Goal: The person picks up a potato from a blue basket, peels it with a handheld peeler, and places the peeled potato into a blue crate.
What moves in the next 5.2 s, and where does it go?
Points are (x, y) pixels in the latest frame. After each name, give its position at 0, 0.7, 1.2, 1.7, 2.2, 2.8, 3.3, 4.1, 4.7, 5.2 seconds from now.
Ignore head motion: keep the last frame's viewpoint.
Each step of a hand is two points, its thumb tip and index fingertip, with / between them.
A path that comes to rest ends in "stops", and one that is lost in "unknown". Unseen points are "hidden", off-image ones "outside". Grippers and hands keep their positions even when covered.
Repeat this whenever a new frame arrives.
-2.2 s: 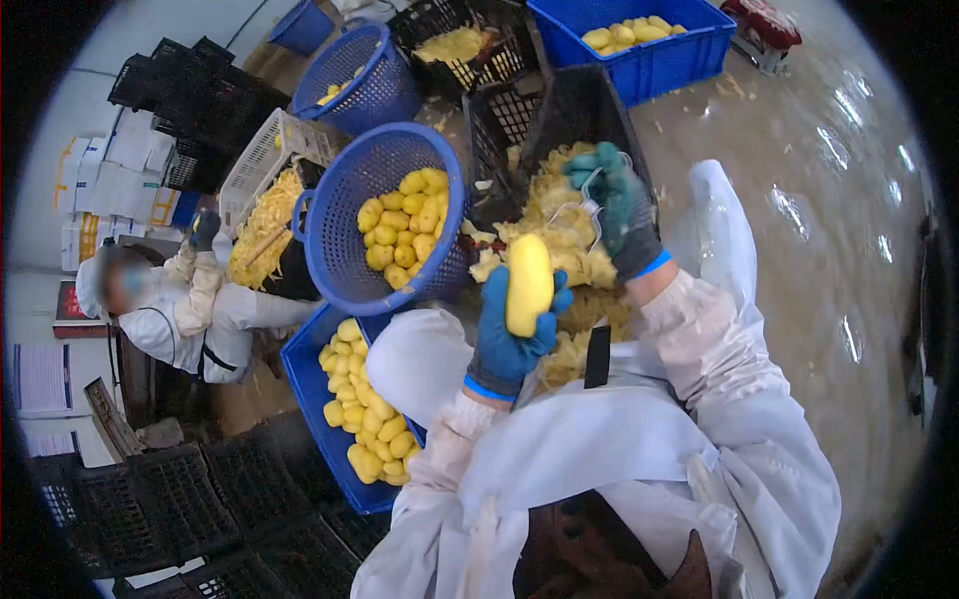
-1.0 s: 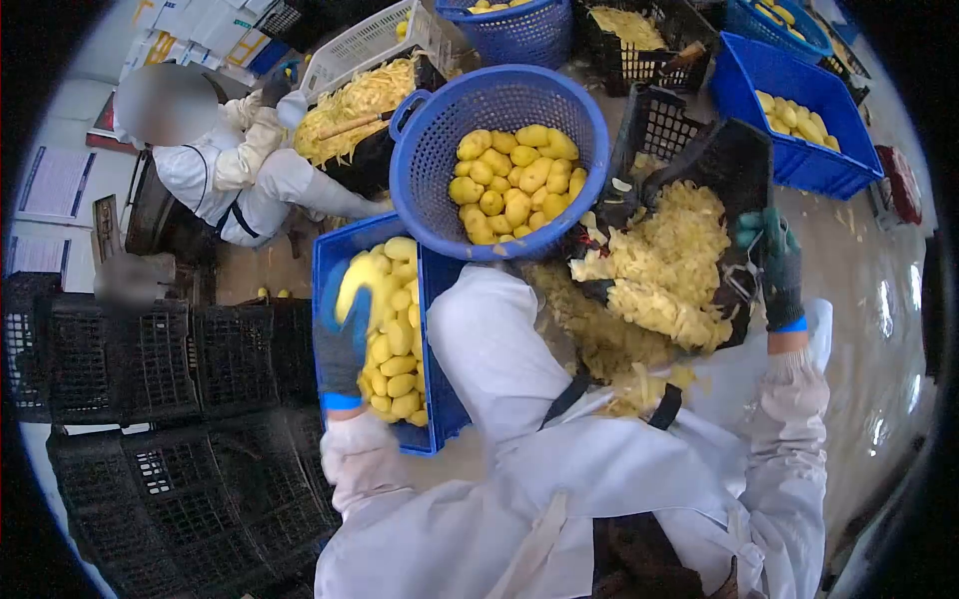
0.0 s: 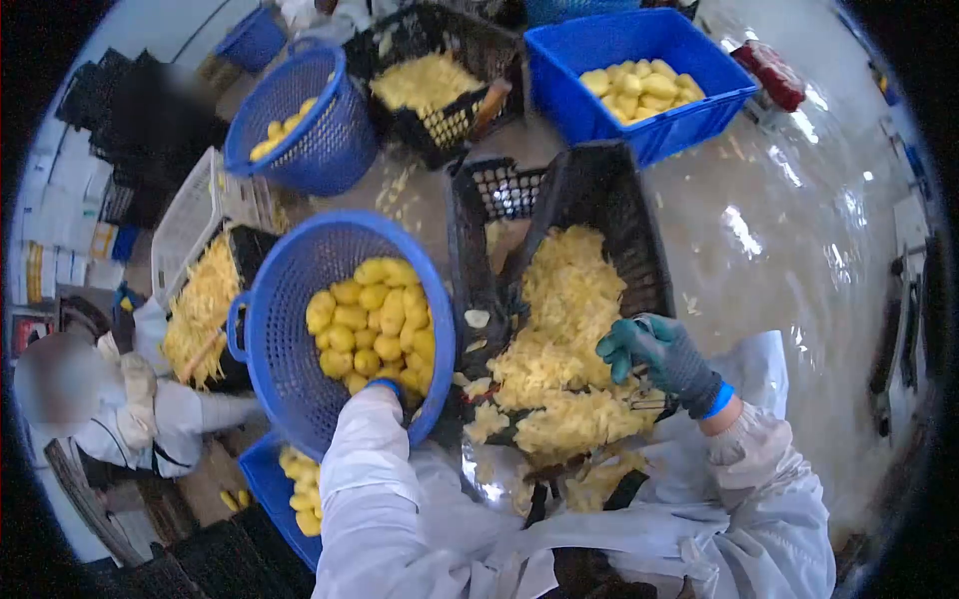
metal handheld peeler: (641, 389) (645, 443) (621, 485) (649, 462) (616, 502) (630, 444) (616, 510) (606, 527) (603, 521) (628, 464)
small oval yellow potato: hidden (502, 478) (585, 555) (571, 524) (573, 535) (579, 534) (589, 558) (590, 563) (572, 544) (566, 544)
left hand: (392, 381)/(389, 364) (470, 462)/(506, 440) (590, 560)/(595, 516) (569, 525)/(567, 495) (586, 551)/(570, 501) (596, 538)/(565, 512) (603, 572)/(566, 518) (606, 571)/(589, 531) (594, 537)/(576, 530) (600, 544)/(575, 523)
right hand: (625, 327)/(614, 349) (686, 360)/(652, 375) (671, 429)/(641, 430) (687, 407)/(660, 406) (651, 453)/(622, 456) (654, 390)/(630, 385) (648, 463)/(611, 466) (657, 477)/(617, 481) (660, 466)/(620, 479) (694, 403)/(649, 412)

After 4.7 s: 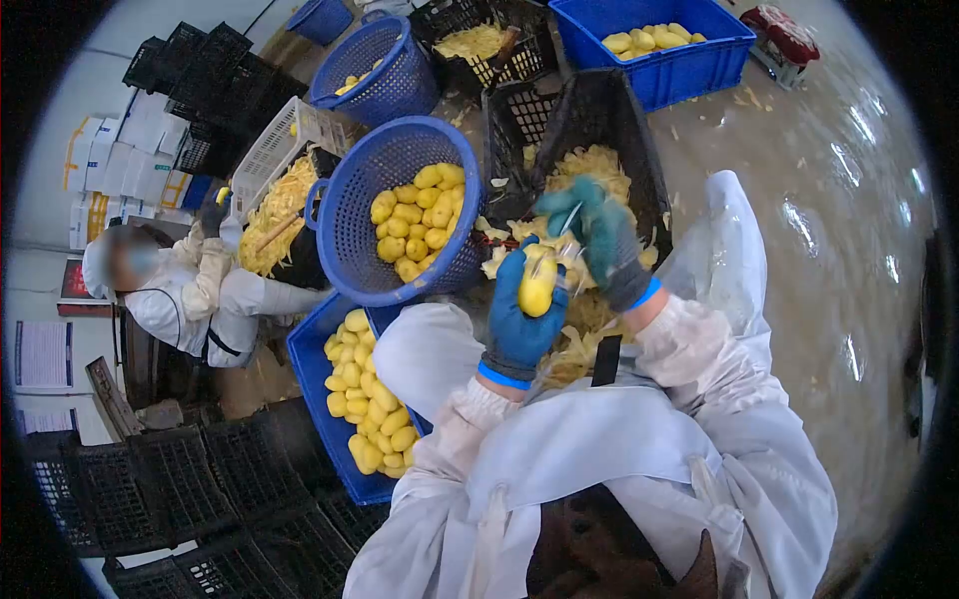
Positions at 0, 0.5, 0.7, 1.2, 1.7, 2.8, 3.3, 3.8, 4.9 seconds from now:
metal handheld peeler: (556, 244) (584, 219) (559, 248) (572, 230) (560, 244) (557, 251) (557, 259) (571, 240) (590, 210)
left hand: (558, 285)/(536, 256) (563, 290)/(537, 256) (572, 291)/(552, 250) (560, 287)/(539, 254) (581, 311)/(554, 259) (566, 293)/(543, 252) (576, 293)/(547, 255) (570, 298)/(547, 267) (564, 279)/(543, 243)
right hand: (588, 180)/(562, 197) (619, 156)/(590, 170) (577, 190)/(558, 206) (603, 164)/(575, 182) (580, 179)/(557, 194) (578, 179)/(551, 202) (576, 191)/(558, 207) (602, 178)/(575, 195) (627, 156)/(605, 156)

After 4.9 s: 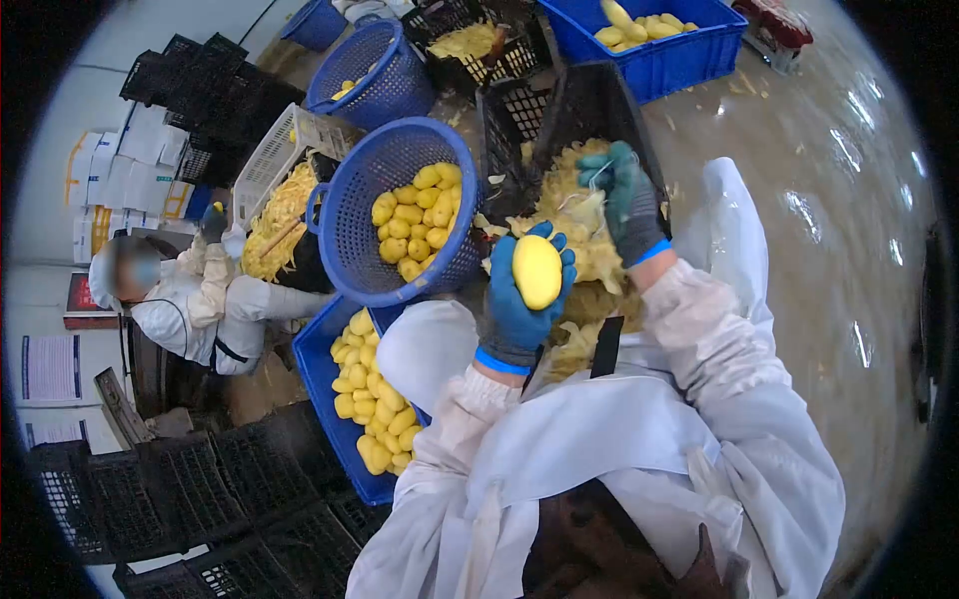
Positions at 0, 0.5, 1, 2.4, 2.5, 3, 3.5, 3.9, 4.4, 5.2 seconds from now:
metal handheld peeler: (584, 202) (551, 239) (547, 247) (562, 227) (567, 226) (539, 267) (570, 233) (552, 231) (550, 240) (539, 238)
small oval yellow potato: (536, 271) (541, 293) (539, 292) (527, 277) (521, 277) (537, 283) (519, 263) (536, 268) (532, 262) (520, 258)
left hand: (558, 272)/(537, 237) (563, 301)/(548, 259) (538, 275)/(516, 244) (553, 290)/(518, 240) (553, 293)/(516, 246) (562, 287)/(526, 242) (501, 245)/(506, 228) (517, 244)/(530, 238) (529, 247)/(529, 224) (537, 266)/(527, 227)
right hand: (619, 146)/(598, 147) (571, 176)/(556, 191) (571, 173)/(545, 189) (593, 156)/(570, 165) (588, 161)/(562, 171) (552, 196)/(536, 206) (608, 174)/(577, 193) (601, 166)/(574, 179) (584, 165)/(557, 185) (559, 161)/(532, 184)

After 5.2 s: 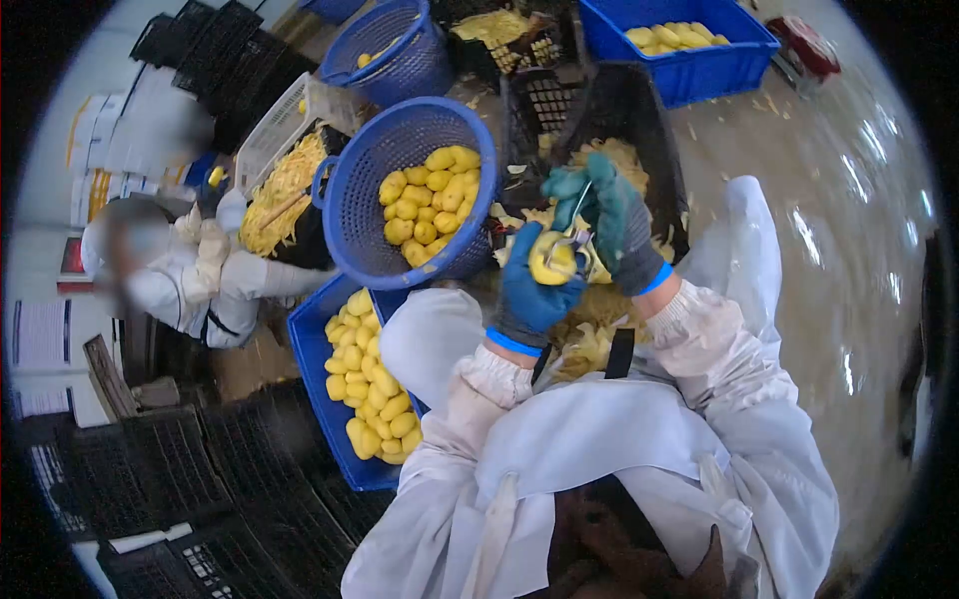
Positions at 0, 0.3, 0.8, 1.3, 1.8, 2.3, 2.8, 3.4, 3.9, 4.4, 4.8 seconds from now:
metal handheld peeler: (571, 238) (559, 208) (625, 195) (617, 179) (619, 179) (616, 201) (625, 214) (608, 219) (629, 212) (632, 193) (613, 215)
small oval yellow potato: (551, 258) (530, 261) (318, 284) hidden hidden hidden hidden hidden hidden hidden hidden
large oval yellow potato: hidden hidden (440, 198) (477, 208) (427, 170) (563, 272) (563, 278) (568, 269) (574, 269) (587, 283) (587, 276)
left hand: (570, 268)/(560, 226) (538, 257)/(523, 223) (323, 276)/(317, 265) (482, 224)/(479, 209) (426, 162)/(446, 160) (544, 241)/(583, 240) (575, 281)/(567, 249) (569, 275)/(570, 245) (589, 274)/(581, 240) (596, 288)/(591, 245) (600, 296)/(574, 242)
right hand: (601, 162)/(569, 182) (580, 134)/(557, 150) (617, 129)/(606, 147) (609, 126)/(600, 148) (610, 118)/(597, 141) (614, 130)/(604, 142) (642, 152)/(621, 162) (631, 163)/(611, 176) (649, 161)/(624, 172) (660, 140)/(641, 148) (629, 147)/(609, 161)

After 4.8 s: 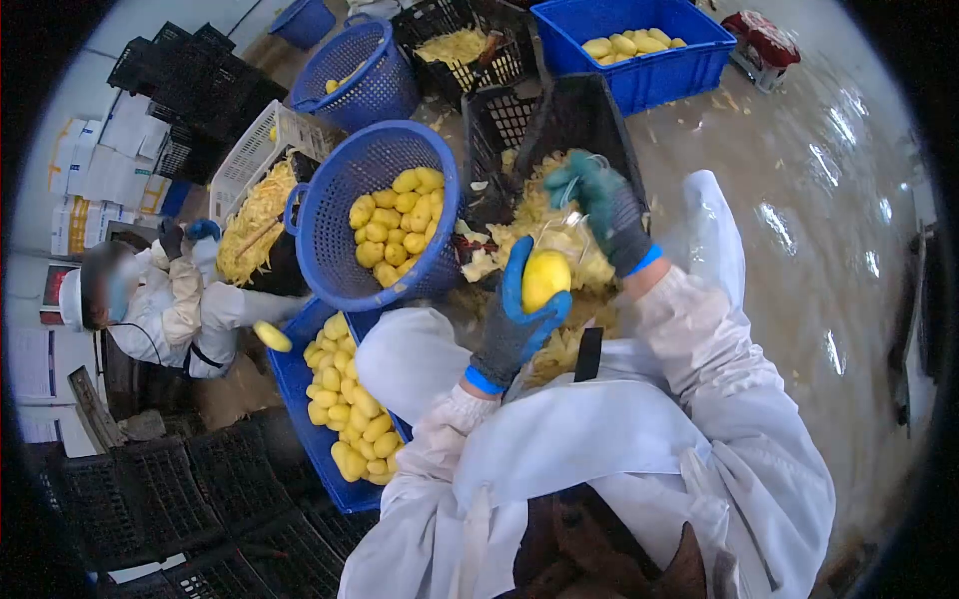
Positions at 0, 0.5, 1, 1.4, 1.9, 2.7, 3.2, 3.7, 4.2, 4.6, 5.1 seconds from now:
metal handheld peeler: (568, 222) (573, 223) (580, 220) (585, 210) (571, 214) (560, 230) (553, 236) (550, 253) (553, 248) (575, 209) (556, 236)
large oval yellow potato: (544, 282) (541, 290) (524, 291) (531, 293) (543, 285) (536, 271) (540, 262) (536, 259) (549, 278) stops
left hand: (561, 300)/(532, 251) (558, 299)/(513, 237) (548, 302)/(504, 244) (550, 293)/(542, 262) (538, 282)/(546, 255) (566, 278)/(537, 244) (567, 278)/(539, 248) (559, 266)/(530, 230) (554, 268)/(557, 244) (516, 260)/(550, 250) (551, 283)/(542, 249)
right hand: (579, 156)/(561, 171) (590, 161)/(569, 170) (606, 168)/(590, 179) (601, 158)/(580, 167) (596, 158)/(575, 169) (589, 169)/(564, 182) (583, 179)/(557, 195) (573, 182)/(545, 206) (567, 176)/(548, 190) (601, 150)/(580, 154) (578, 174)/(558, 192)

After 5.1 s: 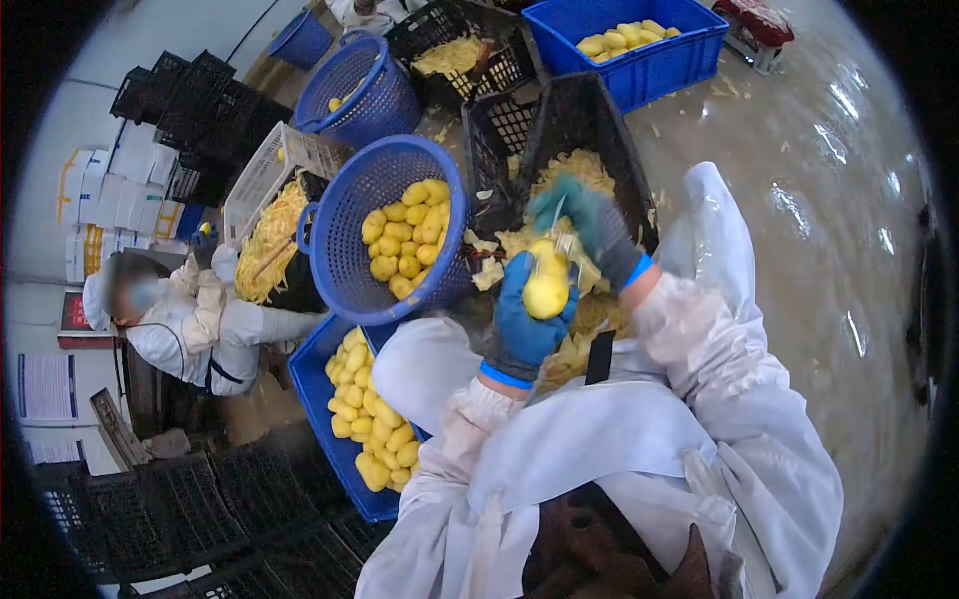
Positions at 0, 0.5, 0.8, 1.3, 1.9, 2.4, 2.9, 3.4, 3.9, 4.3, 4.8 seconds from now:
metal handheld peeler: (556, 240) (556, 252) (563, 233) (562, 228) (557, 223) (546, 243) (565, 210) (560, 239) (579, 209) (568, 217) (561, 220)
large oval yellow potato: (545, 280) (548, 281) (549, 284) (544, 285) (538, 277) (524, 275) (523, 290) (526, 281) stops
left hand: (552, 288)/(543, 254) (573, 294)/(543, 255) (544, 280)/(551, 255) (538, 285)/(531, 256) (565, 292)/(530, 253) (550, 286)/(511, 251) (541, 307)/(528, 261) (562, 293)/(533, 254) (562, 296)/(533, 260) (561, 300)/(534, 254) (555, 293)/(528, 259)
right hand: (573, 176)/(555, 196) (565, 186)/(541, 210) (584, 167)/(559, 183) (576, 167)/(549, 185) (585, 164)/(559, 172) (557, 176)/(539, 197) (581, 153)/(561, 163) (585, 171)/(555, 188) (599, 147)/(578, 158) (594, 151)/(567, 161) (588, 152)/(566, 163)

